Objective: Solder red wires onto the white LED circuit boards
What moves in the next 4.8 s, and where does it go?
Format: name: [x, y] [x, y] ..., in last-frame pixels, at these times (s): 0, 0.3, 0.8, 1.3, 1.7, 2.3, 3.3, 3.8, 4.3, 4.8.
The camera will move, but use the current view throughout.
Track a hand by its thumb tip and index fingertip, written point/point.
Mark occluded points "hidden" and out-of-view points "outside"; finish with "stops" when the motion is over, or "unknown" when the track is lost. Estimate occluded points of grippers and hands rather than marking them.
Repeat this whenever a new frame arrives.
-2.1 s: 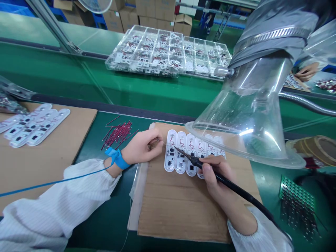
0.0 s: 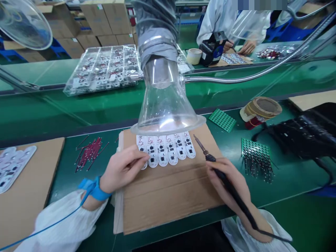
black soldering iron: [218, 170] [240, 167] [233, 170] [233, 170] [234, 170] [230, 170] [232, 173] [222, 172] stops
thin silver solder wire: [149, 157] [169, 158] [171, 160] [171, 160] [172, 158] [172, 158] [164, 159] stops
left hand: [149, 157]/[150, 160] [167, 156]/[166, 158] [168, 160]/[166, 161] [169, 159]/[167, 160] [169, 158]/[167, 159] [170, 158]/[167, 159] [163, 159]/[160, 159] stops
right hand: [207, 169]/[206, 165] [232, 163]/[232, 160] [227, 166]/[225, 167] [226, 165]/[224, 166] [228, 166]/[225, 166] [222, 167]/[221, 166] [228, 170]/[225, 167] [214, 168]/[214, 167] stops

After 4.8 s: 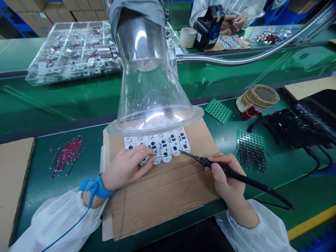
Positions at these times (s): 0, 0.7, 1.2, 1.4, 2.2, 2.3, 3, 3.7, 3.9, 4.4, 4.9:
black soldering iron: [216, 166] [213, 167] [212, 167] [211, 167] [207, 172] [206, 172] [204, 172] [202, 172] [202, 172] [204, 170] [229, 148]
thin silver solder wire: [158, 155] [157, 155] [157, 156] [157, 156] [152, 160] [152, 160] [151, 160] [151, 160] [151, 160] [149, 160] [95, 160]
left hand: [153, 156]/[152, 157] [153, 155]/[152, 157] [154, 156]/[152, 157] [154, 156]/[152, 157] [149, 158]/[149, 161] [148, 159]/[148, 161] [149, 159]/[148, 162] [148, 159]/[148, 163] [148, 160]/[148, 163] [143, 159]/[144, 162] [92, 166]/[96, 161]
right hand: [209, 163]/[207, 161] [206, 164]/[204, 162] [206, 165]/[204, 162] [204, 166]/[202, 162] [201, 169]/[199, 167] [200, 169]/[198, 167] [197, 170]/[197, 167] [195, 170]/[194, 167] [196, 171]/[194, 167] [200, 171]/[198, 165] [216, 155]/[217, 147]

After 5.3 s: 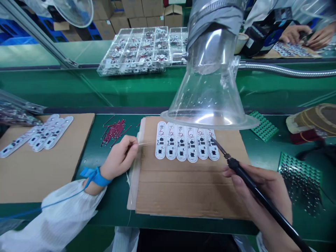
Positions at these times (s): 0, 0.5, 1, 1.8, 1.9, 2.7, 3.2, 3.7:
black soldering iron: [240, 174] [199, 173] [195, 175] [194, 174] [195, 175] [191, 173] [186, 172] [233, 160]
thin silver solder wire: [140, 144] [146, 149] [148, 151] [148, 151] [148, 151] [148, 151] [148, 152] [136, 136]
left hand: [137, 145]/[137, 148] [142, 148]/[141, 151] [142, 150]/[141, 152] [144, 150]/[142, 152] [144, 150]/[142, 152] [143, 150]/[141, 152] [144, 151]/[141, 153] [134, 135]/[133, 135]
right hand: [230, 176]/[235, 165] [195, 171]/[195, 168] [190, 174]/[191, 171] [190, 174]/[191, 171] [190, 174]/[192, 170] [187, 176]/[187, 169] [182, 178]/[183, 169] [226, 165]/[222, 160]

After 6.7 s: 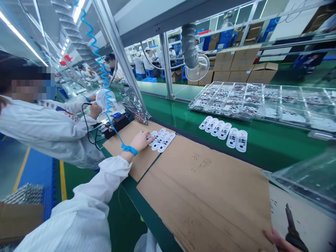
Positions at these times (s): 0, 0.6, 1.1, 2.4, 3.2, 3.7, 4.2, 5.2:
thin silver solder wire: [154, 137] [168, 150] [173, 150] hidden outside [264, 249] [221, 228] [234, 197]
brown cardboard sheet: hidden hidden [205, 217] outside stops
set of four white LED boards: [161, 139] [213, 171] [213, 171] [272, 212] [274, 232] [277, 241] stops
left hand: [155, 137]/[151, 136] [167, 150]/[166, 150] [174, 154]/[169, 155] [262, 240]/[272, 216] outside unknown

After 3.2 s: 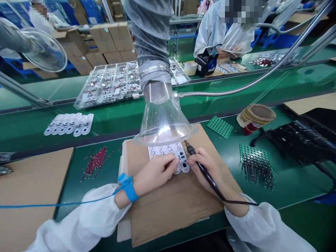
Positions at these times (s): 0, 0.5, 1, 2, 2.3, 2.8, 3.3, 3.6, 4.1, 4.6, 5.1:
black soldering iron: [198, 163] [213, 154] [216, 153] [213, 155] [210, 156] [210, 158] [210, 158] [207, 159] [207, 159] [207, 160] [203, 158]
thin silver solder wire: [177, 160] [157, 174] [129, 194] [143, 157] [145, 161] [148, 161] [144, 159] [145, 158] [147, 157] [142, 153] [144, 154]
right hand: [189, 160]/[188, 167] [206, 151]/[201, 154] [208, 152]/[204, 147] [210, 150]/[210, 153] [205, 153]/[205, 154] [204, 155]/[205, 156] [206, 155]/[205, 156] [202, 157]/[202, 157] [202, 156]/[202, 156] [202, 158]/[202, 158] [200, 154]/[199, 156]

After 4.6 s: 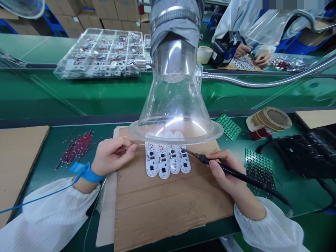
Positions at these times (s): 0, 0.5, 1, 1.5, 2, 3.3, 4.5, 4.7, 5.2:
black soldering iron: [213, 163] [209, 160] [204, 160] [208, 159] [202, 160] [195, 162] [192, 163] stops
thin silver solder wire: [138, 144] [139, 146] [141, 148] [139, 147] [140, 147] [135, 146] [135, 146] [136, 147] [124, 140]
left hand: [133, 144]/[127, 153] [135, 146]/[129, 154] [138, 147]/[131, 155] [135, 146]/[128, 155] [136, 147]/[129, 156] [131, 144]/[126, 152] [130, 143]/[124, 150] [132, 145]/[126, 152] [119, 139]/[112, 145]
right hand: [208, 160]/[208, 159] [207, 155]/[204, 156] [200, 156]/[198, 155] [208, 154]/[204, 156] [197, 157]/[195, 156] [190, 159]/[190, 160] [186, 160]/[185, 160] [185, 160]/[185, 161] [188, 160]/[187, 159]

